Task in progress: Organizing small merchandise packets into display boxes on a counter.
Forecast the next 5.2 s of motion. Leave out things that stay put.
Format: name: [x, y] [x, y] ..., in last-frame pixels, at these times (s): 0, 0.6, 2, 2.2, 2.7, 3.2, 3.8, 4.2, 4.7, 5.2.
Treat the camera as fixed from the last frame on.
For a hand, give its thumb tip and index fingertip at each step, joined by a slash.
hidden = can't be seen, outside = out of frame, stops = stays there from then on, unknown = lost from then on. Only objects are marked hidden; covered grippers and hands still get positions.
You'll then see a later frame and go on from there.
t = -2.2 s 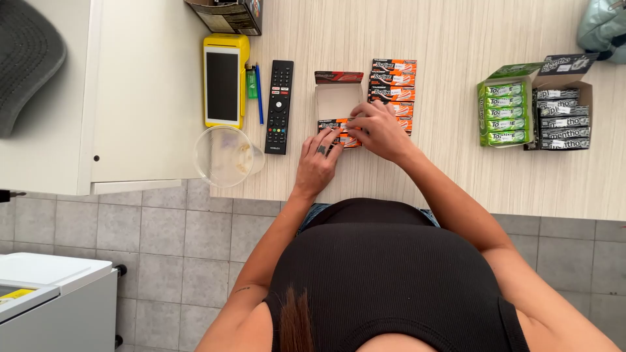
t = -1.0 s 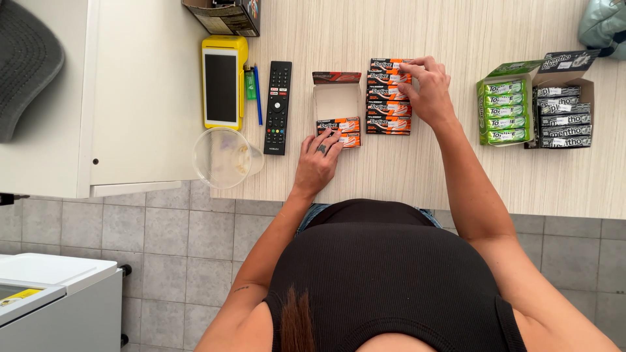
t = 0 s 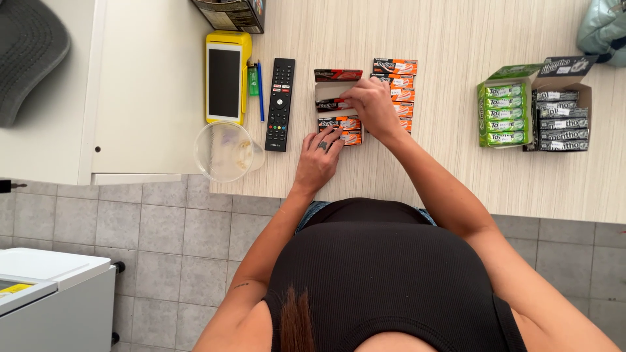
orange and black gum pack: [394, 66] [394, 66] [336, 95] stops
orange and black gum pack: [390, 126] [390, 126] [390, 126] [390, 126] [390, 126] [390, 126] [379, 111] [334, 133] [341, 142] [342, 141]
left hand: [338, 145]/[342, 143] [338, 147]/[342, 143] [337, 145]/[342, 141] [337, 146]/[342, 141] [339, 147]/[342, 144] [340, 147]/[342, 144] [337, 146]/[339, 139] [341, 146]/[332, 132] [338, 146]/[342, 142] [340, 146]/[343, 144]
right hand: [345, 97]/[341, 98] [383, 89]/[380, 88] [346, 88]/[343, 90] [348, 86]/[343, 86] [379, 114]/[378, 108] [395, 137]/[393, 120] [375, 133]/[382, 107] [347, 146]/[338, 126] [355, 134]/[352, 135] [395, 130]/[396, 115]

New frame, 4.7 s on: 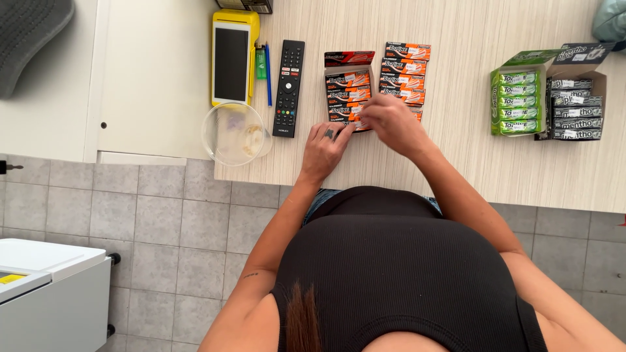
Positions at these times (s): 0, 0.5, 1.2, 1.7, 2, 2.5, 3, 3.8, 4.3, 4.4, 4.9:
orange and black gum pack: [403, 97] [401, 97] [350, 108] stops
orange and black gum pack: hidden hidden [401, 99] [401, 99] [403, 106] [392, 101] [348, 94] stops
orange and black gum pack: [400, 116] [400, 116] [400, 116] [400, 116] [400, 116] [400, 116] [400, 116] [406, 95] [346, 82] [346, 81] [346, 86]
left hand: [347, 131]/[352, 127] [349, 131]/[352, 129] [350, 131]/[354, 130] [348, 131]/[354, 125] [349, 134]/[357, 120] [350, 135]/[356, 117] [349, 134]/[354, 116] [357, 136]/[353, 104] [356, 139]/[352, 104] stops
right hand: [364, 119]/[361, 120] [404, 116]/[405, 101] [357, 112]/[357, 110] [394, 99]/[389, 97] [404, 128]/[409, 116] [394, 111]/[401, 93] [356, 98]/[350, 93] [418, 109]/[414, 102] [361, 87]/[351, 85] [368, 90]/[350, 85] [406, 88]/[403, 79]

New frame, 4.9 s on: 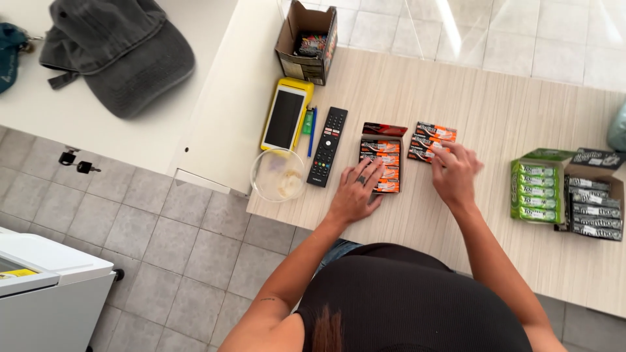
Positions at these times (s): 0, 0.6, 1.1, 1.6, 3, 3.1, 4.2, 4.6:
orange and black gum pack: [428, 155] [427, 169] [379, 182] [387, 189] [387, 189] [387, 189] [387, 189] hidden
orange and black gum pack: [431, 143] [431, 143] [431, 143] [431, 143] [389, 180] [388, 178] [389, 179] hidden
orange and black gum pack: [435, 132] [435, 132] [435, 132] [435, 132] [435, 132] [435, 132] [400, 158] [384, 161]
left hand: [383, 196]/[386, 166] [382, 193]/[386, 175] [382, 192]/[380, 182] [389, 194]/[386, 194] [399, 193]/[394, 192] [399, 195]/[398, 187] stops
right hand: [434, 158]/[432, 150] [434, 178]/[440, 168] [386, 189]/[384, 178] [436, 157]/[440, 140] [402, 184]/[394, 185] [403, 180]/[394, 182] [408, 165]/[405, 159] [389, 164]/[384, 162]

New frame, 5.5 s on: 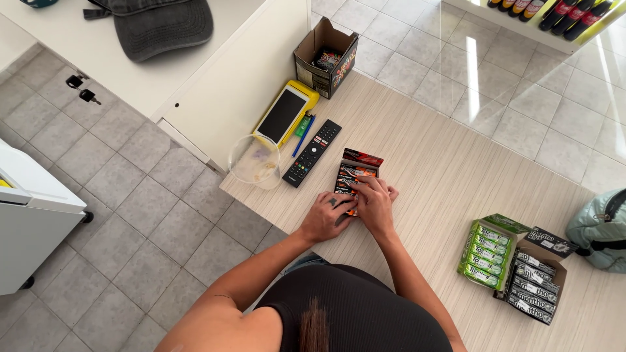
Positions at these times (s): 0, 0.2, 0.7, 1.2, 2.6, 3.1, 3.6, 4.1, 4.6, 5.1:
orange and black gum display box: [357, 183] [358, 184] [398, 221] [455, 237] [449, 243] stops
tall dark cardboard box: [326, 59] [326, 59] [326, 59] [326, 59] [370, 170] [334, 189] stops
black packet with colorful print: hidden hidden hidden hidden hidden hidden hidden hidden [362, 205] [391, 188]
left hand: [353, 217]/[357, 203] [353, 220]/[355, 207] [388, 254]/[393, 206] [413, 258]/[448, 217] [341, 158]/[343, 171] [342, 183]/[346, 174] [346, 185]/[339, 172] [334, 180]/[334, 180] [358, 205]/[361, 195] [329, 197]/[334, 191]
right hand: [359, 191]/[350, 189] [357, 192]/[350, 190] [397, 227]/[391, 223] [423, 243]/[424, 238] [389, 232]/[395, 213] [344, 233]/[346, 204] [352, 222]/[359, 206] [347, 224]/[353, 203] [352, 207]/[367, 187] [391, 190]/[406, 172]

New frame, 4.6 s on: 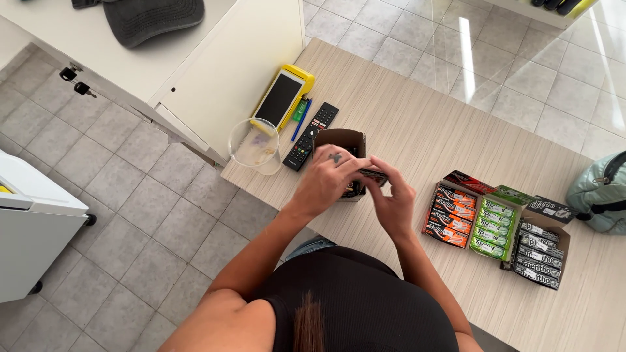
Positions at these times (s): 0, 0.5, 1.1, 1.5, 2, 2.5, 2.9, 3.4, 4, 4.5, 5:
black packet with colorful print: [370, 174] [396, 162] [393, 161] [393, 161] [394, 161] [395, 160] [395, 160] [395, 160] [395, 160] hidden hidden
black packet with colorful print: hidden hidden hidden [377, 168] [386, 170] [407, 166] [388, 186] stops
black packet with colorful print: hidden hidden hidden hidden hidden hidden hidden hidden [384, 171] [400, 163] [401, 160]
left hand: [366, 174]/[368, 164] [334, 176]/[339, 170] [332, 170]/[339, 170] [379, 176]/[382, 158] [385, 184]/[382, 138] [368, 152]/[366, 141] [339, 173]/[345, 153] [337, 166]/[341, 156] [377, 176]/[380, 160] [338, 175]/[343, 161] [334, 176]/[338, 172]
right hand: [360, 178]/[374, 157] [396, 164]/[410, 144] [389, 161]/[398, 148] [371, 177]/[397, 142] [393, 176]/[413, 152] [412, 170]/[428, 150] [394, 188]/[401, 177] [390, 183]/[399, 173] [379, 180]/[392, 162] [408, 162]/[423, 144] [401, 162]/[413, 149]

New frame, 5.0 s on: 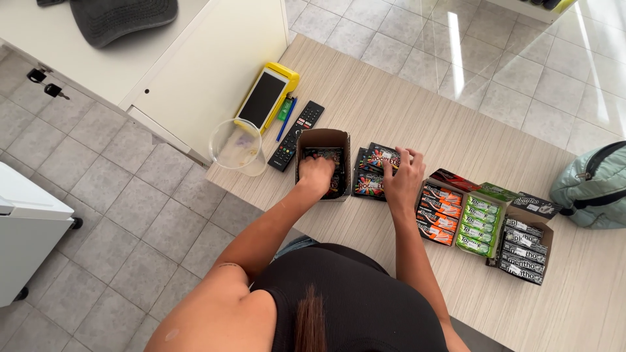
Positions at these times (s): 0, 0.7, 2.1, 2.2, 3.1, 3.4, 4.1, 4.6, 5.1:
black packet with colorful print: hidden [352, 171] [376, 180] stops
black packet with colorful print: hidden hidden hidden hidden [350, 141] [365, 155] [367, 168] [389, 158] [380, 162]
left hand: [319, 176]/[323, 172] [353, 170]/[355, 140] [324, 166]/[325, 152] [323, 167]/[325, 152] [334, 150]/[332, 147] [351, 160]/[338, 153] [356, 173]/[339, 153] [322, 179]/[330, 165] [320, 176]/[324, 178]
right hand: [385, 162]/[396, 149] [356, 181]/[370, 150] [386, 173]/[398, 155] [383, 175]/[392, 156] [371, 177]/[384, 152] [373, 180]/[392, 150] [375, 184]/[402, 161] [399, 167]/[413, 149] [391, 172]/[405, 153]

